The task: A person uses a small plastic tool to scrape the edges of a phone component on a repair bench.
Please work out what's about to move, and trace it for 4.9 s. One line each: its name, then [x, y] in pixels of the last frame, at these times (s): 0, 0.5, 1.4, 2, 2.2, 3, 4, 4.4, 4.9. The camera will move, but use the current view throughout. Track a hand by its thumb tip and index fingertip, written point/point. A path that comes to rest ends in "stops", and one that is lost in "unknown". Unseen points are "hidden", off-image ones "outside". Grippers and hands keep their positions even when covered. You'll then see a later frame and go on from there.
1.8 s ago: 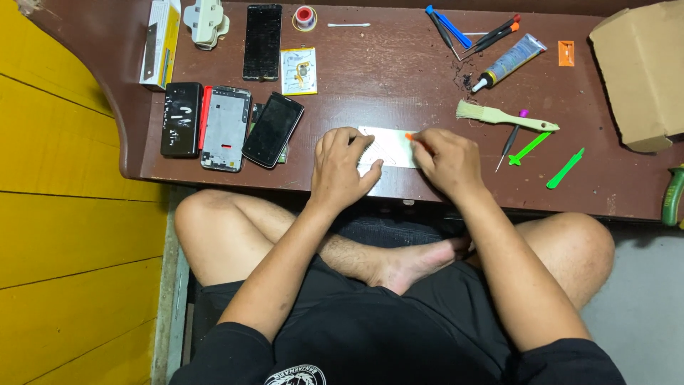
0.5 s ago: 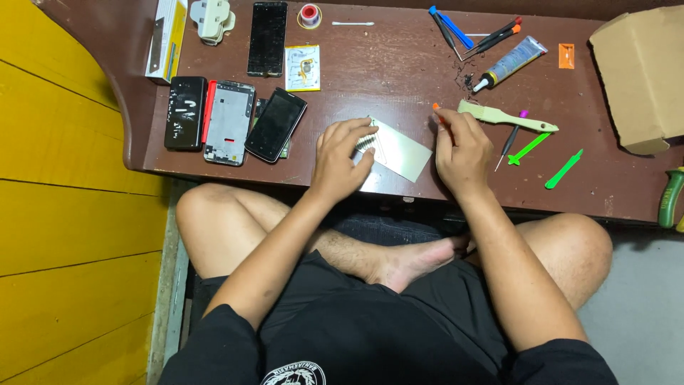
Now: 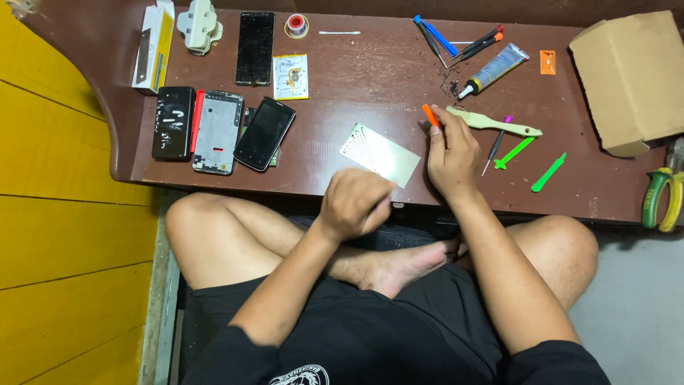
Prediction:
cracked silvery phone screen panel: [381, 155] [381, 155] [372, 157] [372, 157] [373, 156] [368, 152] [364, 148] stops
orange plastic pry tool: [432, 118] [432, 133] [415, 144] [409, 145] [411, 146] [417, 150] [409, 162] stops
left hand: [391, 195]/[394, 185] [345, 184]/[339, 167] [377, 168]/[378, 140] [378, 172]/[380, 145] [377, 172]/[380, 145] [363, 164]/[381, 148] [377, 159]/[378, 151] stops
right hand: [436, 127]/[431, 109] [429, 136]/[428, 129] [413, 148]/[415, 143] [405, 148]/[410, 149] [407, 149]/[407, 145] [415, 154]/[414, 147] [404, 163]/[408, 163] [399, 162]/[404, 163] [400, 161]/[403, 160]

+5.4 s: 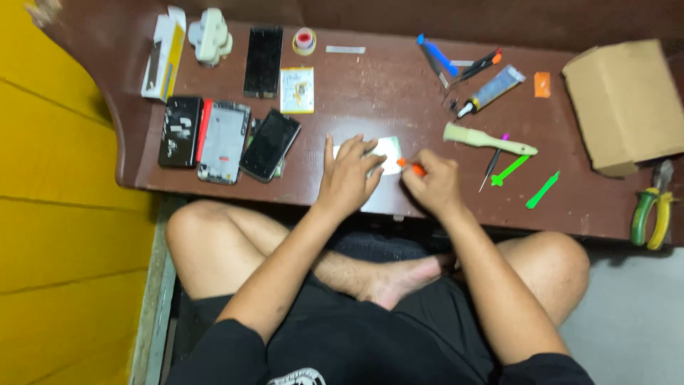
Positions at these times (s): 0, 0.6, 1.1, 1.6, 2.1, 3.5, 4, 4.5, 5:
orange plastic pry tool: [414, 167] [403, 165] [403, 168] [405, 169] [388, 164] [389, 166] [396, 166] [403, 166] [399, 173]
left hand: [381, 170]/[382, 163] [387, 165]/[382, 166] [365, 154]/[370, 157] [343, 141]/[347, 144] [352, 146]/[354, 148] [410, 133]/[408, 128] [425, 111]/[429, 106] [367, 164]/[369, 151] [368, 166]/[369, 155]
right hand: [408, 169]/[410, 167] [400, 167]/[401, 167] [399, 170]/[403, 170] [401, 171]/[403, 169] [389, 168]/[391, 166] [393, 170]/[401, 178] [394, 172]/[400, 177] [398, 166]/[398, 163] [394, 171]/[397, 170]

